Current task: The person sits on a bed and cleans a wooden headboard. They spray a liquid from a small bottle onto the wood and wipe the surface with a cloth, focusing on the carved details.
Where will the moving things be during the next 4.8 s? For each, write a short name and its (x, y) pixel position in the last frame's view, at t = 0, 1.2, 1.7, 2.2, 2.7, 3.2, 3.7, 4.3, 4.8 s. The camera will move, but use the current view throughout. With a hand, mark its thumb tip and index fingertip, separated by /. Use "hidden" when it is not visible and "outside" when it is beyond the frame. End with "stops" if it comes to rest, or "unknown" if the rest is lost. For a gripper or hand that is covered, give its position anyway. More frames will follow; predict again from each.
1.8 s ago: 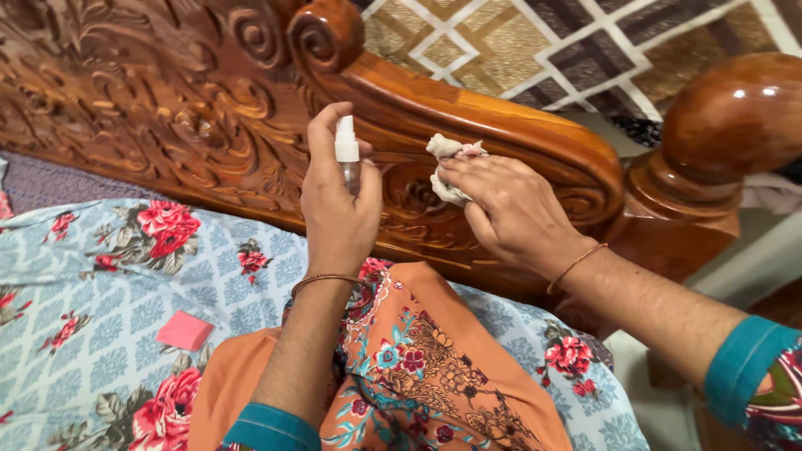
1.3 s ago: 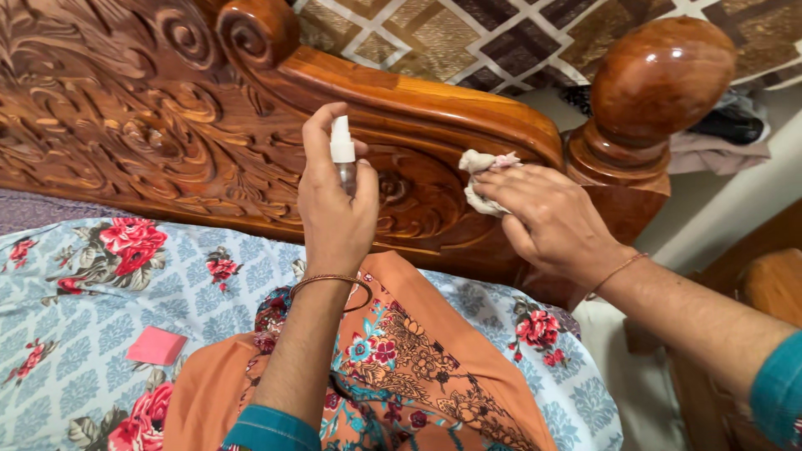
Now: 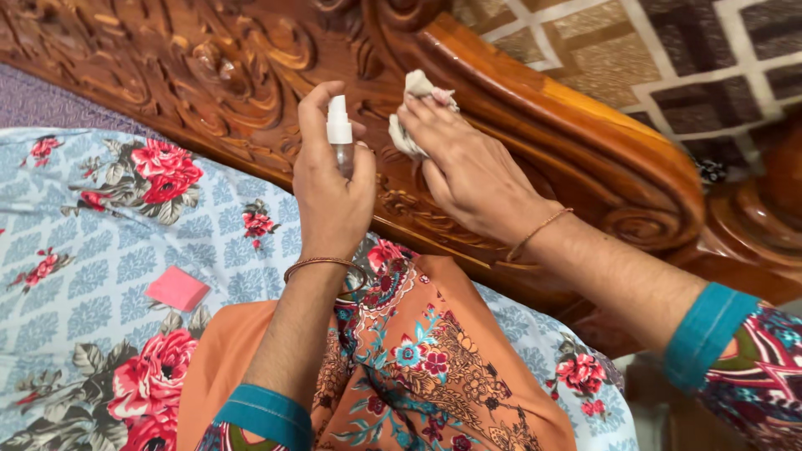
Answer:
small clear spray bottle with white nozzle: (341, 140) (347, 136) (437, 133) (498, 155) (535, 160) (501, 157) (412, 164) (396, 163) (345, 172)
crumpled beige cloth: (416, 110) (415, 94) (515, 150) (604, 182) (634, 202) (544, 166) (511, 141) (450, 141) (394, 142)
left hand: (358, 143)/(336, 85) (364, 140)/(341, 80) (452, 140)/(445, 75) (510, 162)/(514, 101) (548, 165)/(557, 104) (541, 157)/(511, 102) (453, 143)/(412, 99) (458, 152)/(392, 102) (391, 143)/(327, 106)
right hand: (432, 159)/(406, 108) (431, 137)/(407, 92) (530, 184)/(507, 155) (615, 219)/(590, 183) (648, 234)/(620, 202) (591, 159)/(566, 150) (556, 132)/(516, 122) (480, 116)/(442, 117) (460, 113)/(403, 144)

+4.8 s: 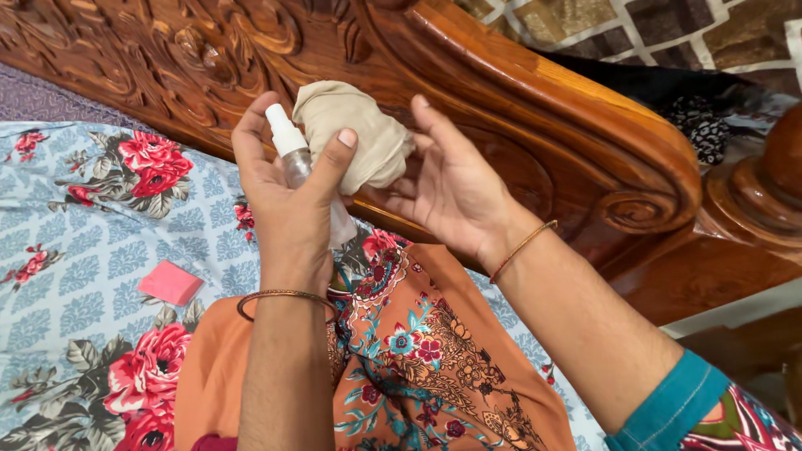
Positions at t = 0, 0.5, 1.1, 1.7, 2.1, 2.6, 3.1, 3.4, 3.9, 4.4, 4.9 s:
small clear spray bottle with white nozzle: (299, 165) (290, 172) (296, 163) (295, 92) (281, 91) (272, 101) (265, 105) (267, 114) (266, 110) (267, 109) (277, 112)
crumpled beige cloth: (353, 133) (353, 153) (381, 151) outside outside outside outside outside outside outside (395, 16)
left hand: (346, 134)/(278, 95) (308, 138)/(274, 114) (340, 138)/(278, 103) (328, 78)/(271, 22) (308, 80)/(261, 26) (299, 87)/(248, 31) (292, 88)/(244, 42) (296, 99)/(244, 48) (296, 95)/(245, 42) (297, 93)/(250, 48) (305, 99)/(260, 45)
right hand: (423, 101)/(367, 135) (397, 130)/(355, 139) (405, 132)/(374, 139) outside (376, 37)/(362, 15) (386, 8)/outside (395, 15)/outside (419, 43)/outside (398, 10)/outside (399, 38)/outside (415, 54)/(393, 11)

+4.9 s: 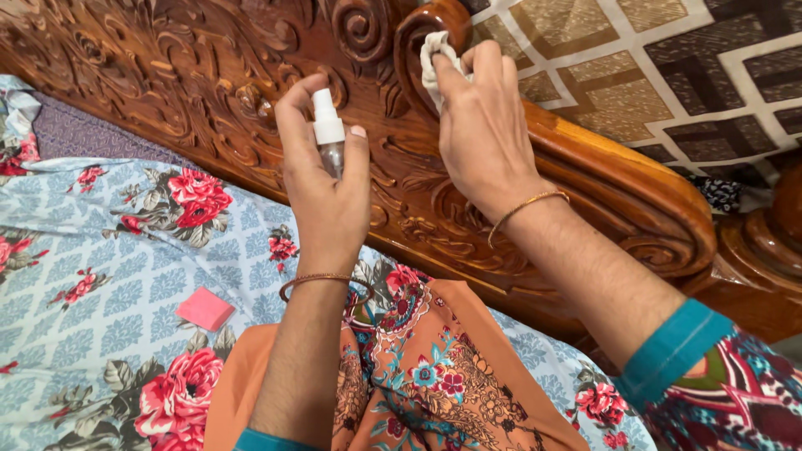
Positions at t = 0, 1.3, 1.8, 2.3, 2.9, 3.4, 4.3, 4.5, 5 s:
small clear spray bottle with white nozzle: (330, 139) (394, 63) (398, 67) (365, 85) (322, 154) (309, 152) (313, 152) stops
crumpled beige cloth: (437, 63) hidden hidden (417, 169) (421, 63) (426, 39) (433, 77) (447, 73) (398, 65)
left hand: (355, 130)/(322, 82) (413, 45)/(390, 14) (417, 48)/(398, 22) (384, 70)/(359, 37) (341, 140)/(310, 104) (328, 134)/(297, 106) (333, 136)/(305, 108) stops
right hand: (452, 95)/(436, 58) (409, 209)/(414, 202) (412, 214)/(413, 205) (427, 201)/(413, 174) (435, 102)/(414, 63) (447, 74)/(429, 32) (451, 108)/(431, 77) (463, 104)/(446, 67) (408, 103)/(390, 64)

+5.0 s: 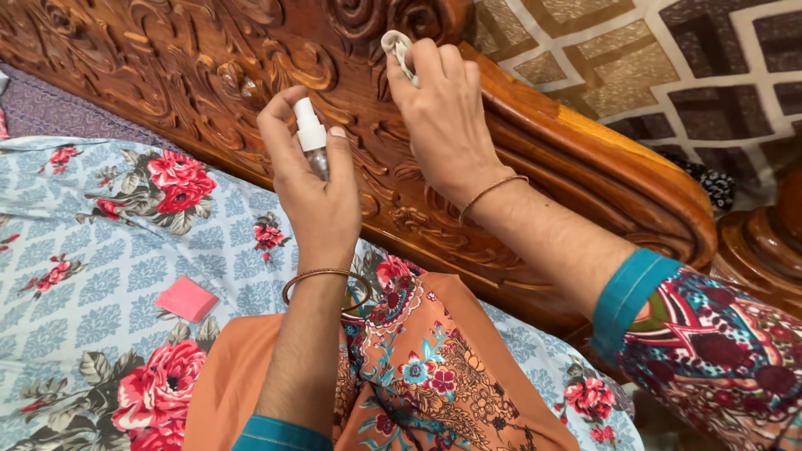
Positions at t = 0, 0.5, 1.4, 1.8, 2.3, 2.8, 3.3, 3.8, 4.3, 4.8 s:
small clear spray bottle with white nozzle: (313, 144) (322, 152) (306, 150) (332, 151) (403, 154) (420, 153) (369, 154) (346, 150) (337, 163) (340, 164)
crumpled beige cloth: (399, 54) (492, 124) (403, 69) (465, 132) (576, 196) (564, 188) (442, 99) (408, 51) (434, 43) (426, 52)
left hand: (334, 131)/(300, 94) (343, 137)/(313, 101) (327, 133)/(292, 95) (353, 138)/(325, 102) (424, 142)/(405, 102) (440, 144)/(424, 104) (390, 140)/(366, 106) (370, 140)/(340, 100) (355, 150)/(328, 110) (361, 148)/(330, 117)
right hand: (408, 94)/(390, 52) (507, 160)/(484, 123) (420, 109)/(395, 73) (483, 163)/(456, 134) (596, 236)/(564, 195) (576, 222)/(550, 187) (458, 143)/(433, 97) (421, 75)/(405, 34) (457, 70)/(431, 21) (446, 87)/(421, 44)

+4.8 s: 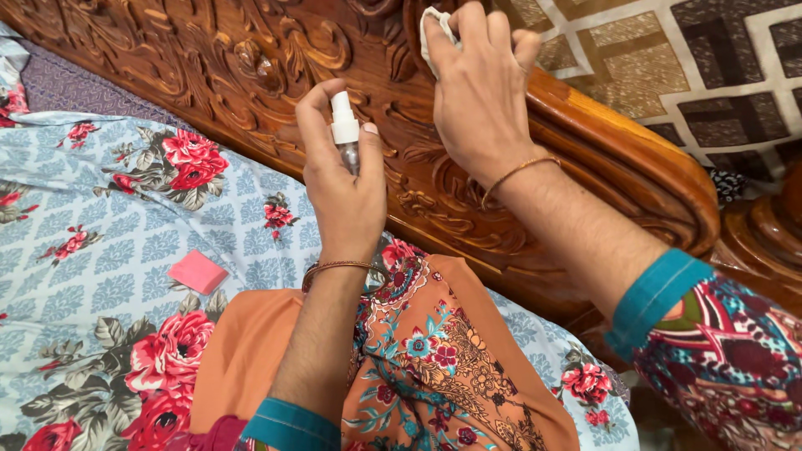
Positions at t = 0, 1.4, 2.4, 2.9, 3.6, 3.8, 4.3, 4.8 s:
small clear spray bottle with white nozzle: (346, 138) (352, 139) (351, 141) (361, 139) (494, 152) (514, 154) (546, 180) (532, 195)
crumpled beige cloth: (435, 31) (429, 21) (453, 76) (463, 100) (609, 210) (650, 218) (663, 229) (581, 240)
left hand: (367, 122)/(338, 90) (372, 130)/(346, 91) (370, 128)/(343, 88) (382, 128)/(357, 87) (518, 144)/(508, 99) (537, 148)/(530, 104) (569, 175)/(562, 133) (568, 194)/(531, 136)
right hand: (453, 67)/(430, 22) (460, 34)/outside unknown

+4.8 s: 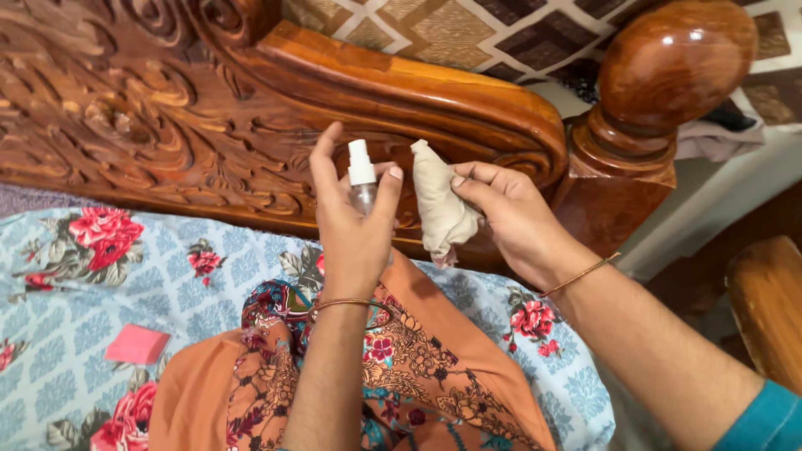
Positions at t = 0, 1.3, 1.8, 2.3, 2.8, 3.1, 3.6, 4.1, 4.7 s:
small clear spray bottle with white nozzle: (363, 183) (390, 218) (383, 201) (384, 199) (414, 200) (411, 201) (414, 195) (449, 199) (450, 201)
crumpled beige cloth: (441, 203) (446, 200) (436, 206) (564, 136) (563, 188) (551, 190) (571, 203) (692, 175) (632, 196)
left hand: (394, 170)/(338, 126) (427, 195)/(417, 181) (416, 185)/(404, 169) (422, 191)/(383, 149) (449, 186)/(418, 144) (445, 186)/(415, 146) (445, 186)/(416, 143) (485, 190)/(454, 143) (485, 192)/(455, 145)
right hand: (456, 180)/(436, 179) (457, 141)/(440, 141) (449, 177)/(415, 188) (567, 178)/(555, 134) (582, 226)/(549, 190) (571, 226)/(546, 185) (601, 236)/(563, 201) (694, 200)/(689, 175) (633, 234)/(632, 200)

